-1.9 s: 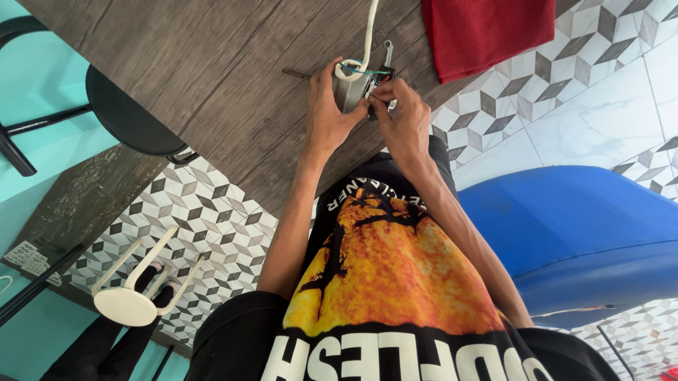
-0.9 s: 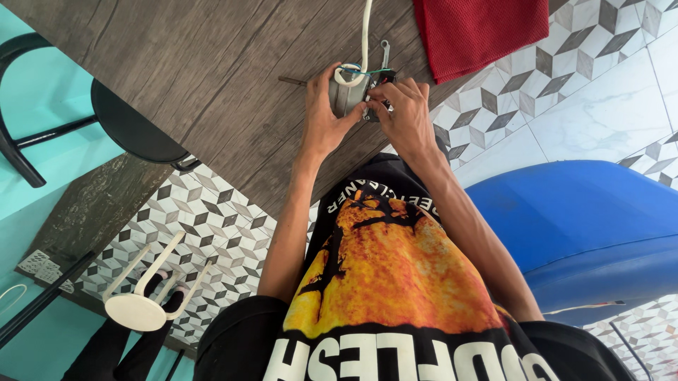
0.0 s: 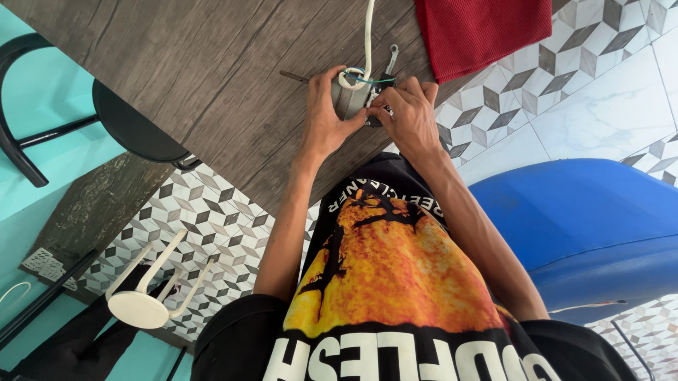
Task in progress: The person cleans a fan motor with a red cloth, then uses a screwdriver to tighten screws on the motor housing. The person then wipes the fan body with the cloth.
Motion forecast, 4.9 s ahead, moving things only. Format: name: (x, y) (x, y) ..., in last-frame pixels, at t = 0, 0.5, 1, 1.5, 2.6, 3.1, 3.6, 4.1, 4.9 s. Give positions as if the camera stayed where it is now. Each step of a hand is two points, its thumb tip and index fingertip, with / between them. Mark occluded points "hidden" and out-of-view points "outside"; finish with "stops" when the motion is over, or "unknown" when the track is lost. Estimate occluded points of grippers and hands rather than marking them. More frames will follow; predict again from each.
grey metal fan motor: (354, 96) (355, 96) (357, 96) (356, 97) (362, 96) (362, 94) (358, 99) (380, 98) (384, 100)
left hand: (366, 115)/(341, 68) (366, 117)/(344, 68) (367, 117)/(349, 67) (363, 117)/(348, 68) (369, 118)/(354, 66) (372, 113)/(352, 64) (370, 115)/(347, 70) (403, 115)/(360, 55) (414, 121)/(362, 56)
right hand: (369, 110)/(378, 106) (371, 107)/(382, 107) (374, 107)/(381, 103) (372, 108)/(380, 107) (370, 111)/(381, 103) (378, 110)/(385, 100) (376, 109)/(382, 101) (417, 106)/(421, 95) (417, 106)/(418, 99)

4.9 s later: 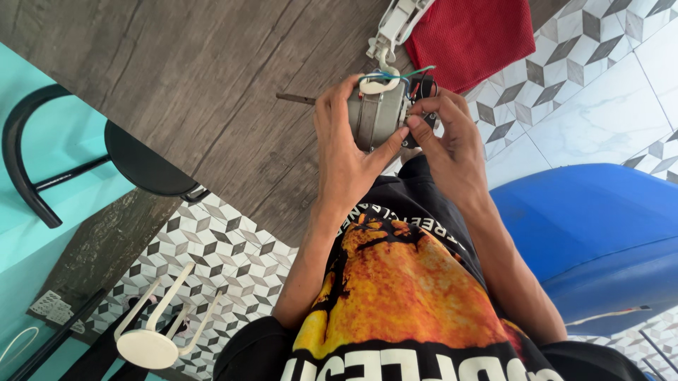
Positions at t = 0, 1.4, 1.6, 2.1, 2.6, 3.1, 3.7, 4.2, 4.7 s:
grey metal fan motor: (380, 114) (373, 117) (374, 115) (379, 118) (363, 113) (357, 109) (358, 113) (354, 110) (350, 107)
left hand: (409, 131)/(357, 77) (400, 131)/(351, 86) (399, 131)/(354, 85) (400, 134)/(358, 85) (381, 125)/(342, 85) (371, 118)/(347, 87) (378, 123)/(354, 86) (375, 119)/(342, 89) (369, 111)/(329, 89)
right hand: (411, 118)/(412, 111) (404, 126)/(406, 115) (402, 123)/(406, 114) (405, 121)/(411, 118) (387, 139)/(392, 112) (370, 138)/(379, 115) (375, 115)/(377, 112) (375, 115)/(380, 102) (373, 115)/(372, 106)

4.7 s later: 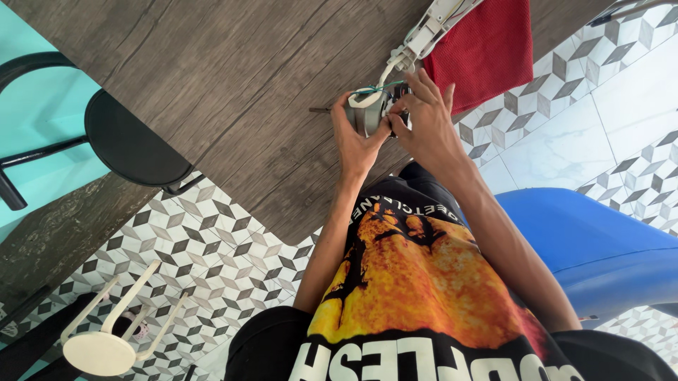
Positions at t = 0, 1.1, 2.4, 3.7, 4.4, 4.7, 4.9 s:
grey metal fan motor: (372, 112) (376, 108) (379, 111) (413, 109) (420, 111) stops
left hand: (389, 119)/(353, 93) (392, 123)/(356, 97) (392, 123)/(353, 100) (418, 102)/(365, 112) (467, 100)/(433, 98) (545, 68)/(531, 51) (582, 46)/(583, 26)
right hand: (395, 122)/(395, 114) (395, 118)/(394, 113) (392, 116)/(396, 110) (434, 97)/(428, 91) (443, 91)/(438, 84) (512, 45)/(508, 45) outside

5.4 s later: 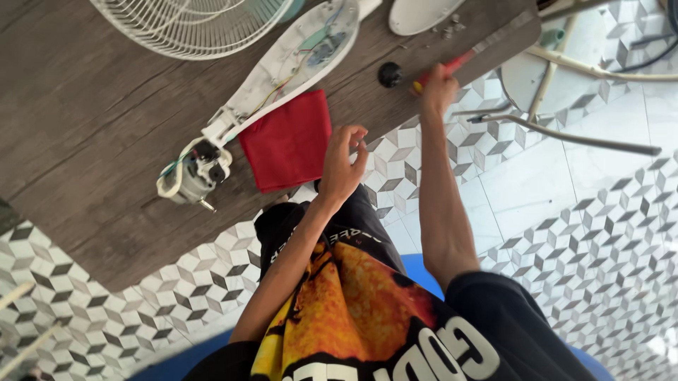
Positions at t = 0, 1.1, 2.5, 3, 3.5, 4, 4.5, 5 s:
grey metal fan motor: (194, 173) (182, 171) (176, 177) (173, 177) (177, 176) (160, 176) (171, 177) (177, 176)
red-handled screwdriver: (464, 58) (101, 165) (97, 184) (97, 187) (102, 215) (152, 266) (123, 282) (133, 266)
left hand: (364, 145)/(364, 131) (224, 166)/(161, 162) (214, 176)/(170, 166) (211, 177)/(166, 165) (206, 176)/(172, 159) (194, 177)/(159, 150) (201, 177)/(166, 149) (206, 181)/(172, 151)
right hand: (441, 65)/(441, 75) (213, 166)/(214, 157) (210, 180)/(207, 166) (211, 181)/(209, 167) (246, 190)/(261, 189) (299, 237)/(315, 218) (284, 234)/(293, 217) (281, 229)/(290, 214)

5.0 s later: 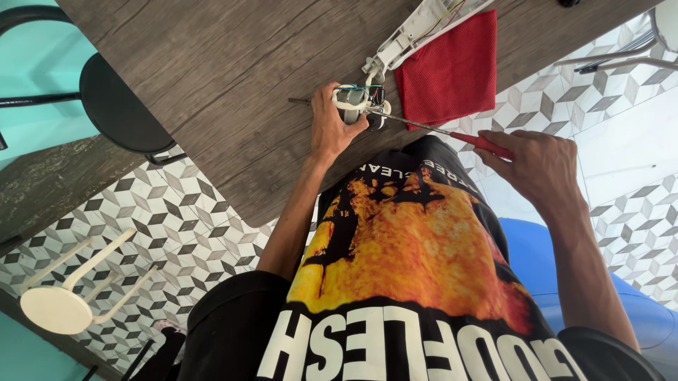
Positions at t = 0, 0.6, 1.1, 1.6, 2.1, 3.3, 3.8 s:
red-handled screwdriver: (453, 134) (454, 135) (452, 135) (451, 126) stops
right hand: (480, 152)/(486, 137) (480, 153)/(485, 138) (479, 152)/(485, 137) (482, 142)/(490, 131) (484, 137)/(491, 124) (480, 137)/(488, 126) (486, 134)/(490, 129)

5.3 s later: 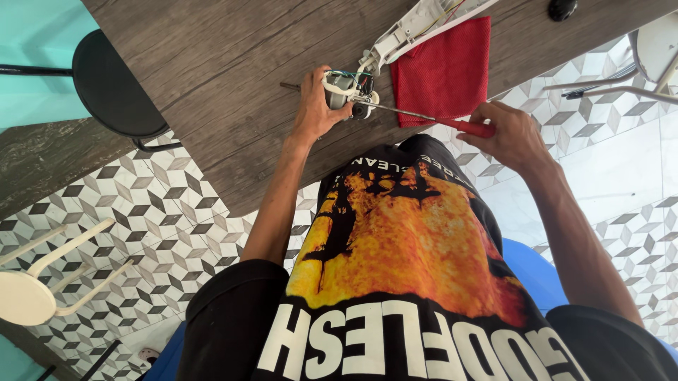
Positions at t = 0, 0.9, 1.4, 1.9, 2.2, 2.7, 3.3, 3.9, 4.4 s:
grey metal fan motor: (345, 91) (346, 89) (344, 82) (335, 79) (331, 78) (328, 78) (325, 79) stops
red-handled screwdriver: (439, 121) (440, 118) (430, 121) (412, 131) (408, 126) (407, 127) (396, 135) stops
left hand: (352, 108)/(330, 69) (351, 105)/(331, 64) (347, 99)/(331, 56) (337, 97)/(323, 51) (332, 95)/(319, 51) (333, 93)/(322, 56) (327, 98)/(322, 55) (326, 77)/(322, 51) (322, 52)/(316, 60)
right hand: (462, 139)/(475, 126) (462, 125)/(474, 123) (451, 133)/(461, 130) (428, 141)/(438, 142) (421, 143)/(433, 139) (416, 137)/(428, 141) (404, 146)/(417, 153) (399, 149)/(409, 158) (399, 147)/(411, 158)

